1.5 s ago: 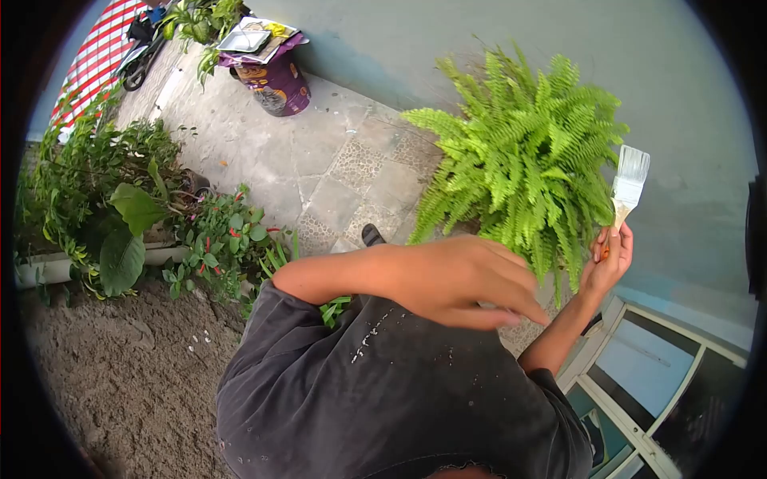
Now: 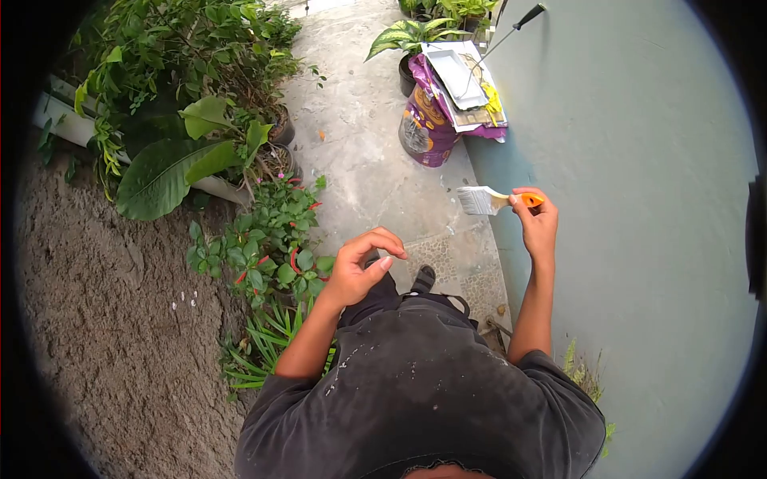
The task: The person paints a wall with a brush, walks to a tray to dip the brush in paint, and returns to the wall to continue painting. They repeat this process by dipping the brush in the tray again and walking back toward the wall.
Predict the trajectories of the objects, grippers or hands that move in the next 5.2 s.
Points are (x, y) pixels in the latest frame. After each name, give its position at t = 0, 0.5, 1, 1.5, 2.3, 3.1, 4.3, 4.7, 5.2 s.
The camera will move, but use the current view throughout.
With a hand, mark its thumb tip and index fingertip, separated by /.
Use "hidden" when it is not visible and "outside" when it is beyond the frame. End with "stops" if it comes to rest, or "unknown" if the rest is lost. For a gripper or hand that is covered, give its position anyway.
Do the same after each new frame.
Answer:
paintbrush with orange handle: (499, 200) (419, 91) (430, 52) (455, 28) (444, 45) (444, 47) (465, 60) (469, 61) (473, 80)
left hand: (390, 261)/(398, 253) (313, 121)/(322, 119) (338, 56)/(345, 56) (385, 22)/(390, 25) unknown
right hand: (513, 196)/(514, 193) (430, 87)/(433, 87) (437, 47)/(443, 49) (460, 24)/(464, 26) (441, 42)/(446, 45) (441, 45)/(446, 46) (474, 65)/(475, 69) (472, 68)/(468, 66) (469, 90)/(465, 86)

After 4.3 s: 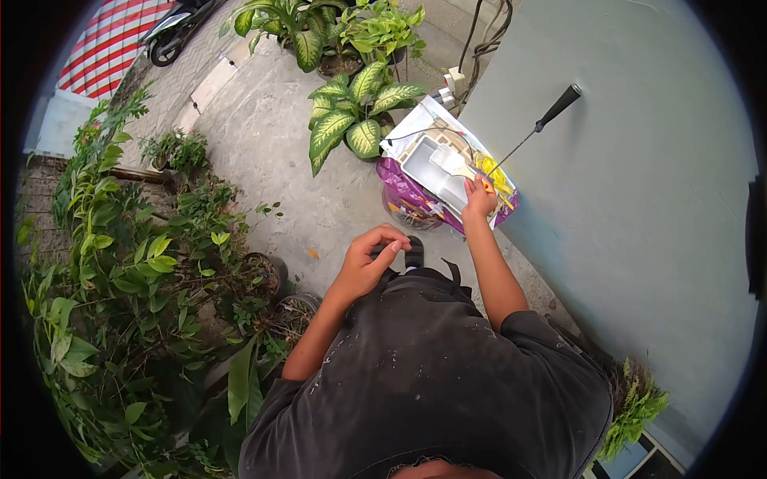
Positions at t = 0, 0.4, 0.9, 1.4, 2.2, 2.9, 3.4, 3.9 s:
paintbrush with orange handle: (461, 169) (475, 180) (504, 232) (533, 358) (485, 472) outside outside outside
left hand: (398, 244)/(405, 242) (372, 236)/(379, 236) (396, 263)/(403, 264) (471, 375)/(475, 377) (506, 470)/(503, 470) unknown
right hand: (478, 175)/(479, 175) (485, 193)/(478, 191) (505, 250)/(500, 249) (524, 375)/(527, 369) (470, 476)/(475, 475) outside outside outside

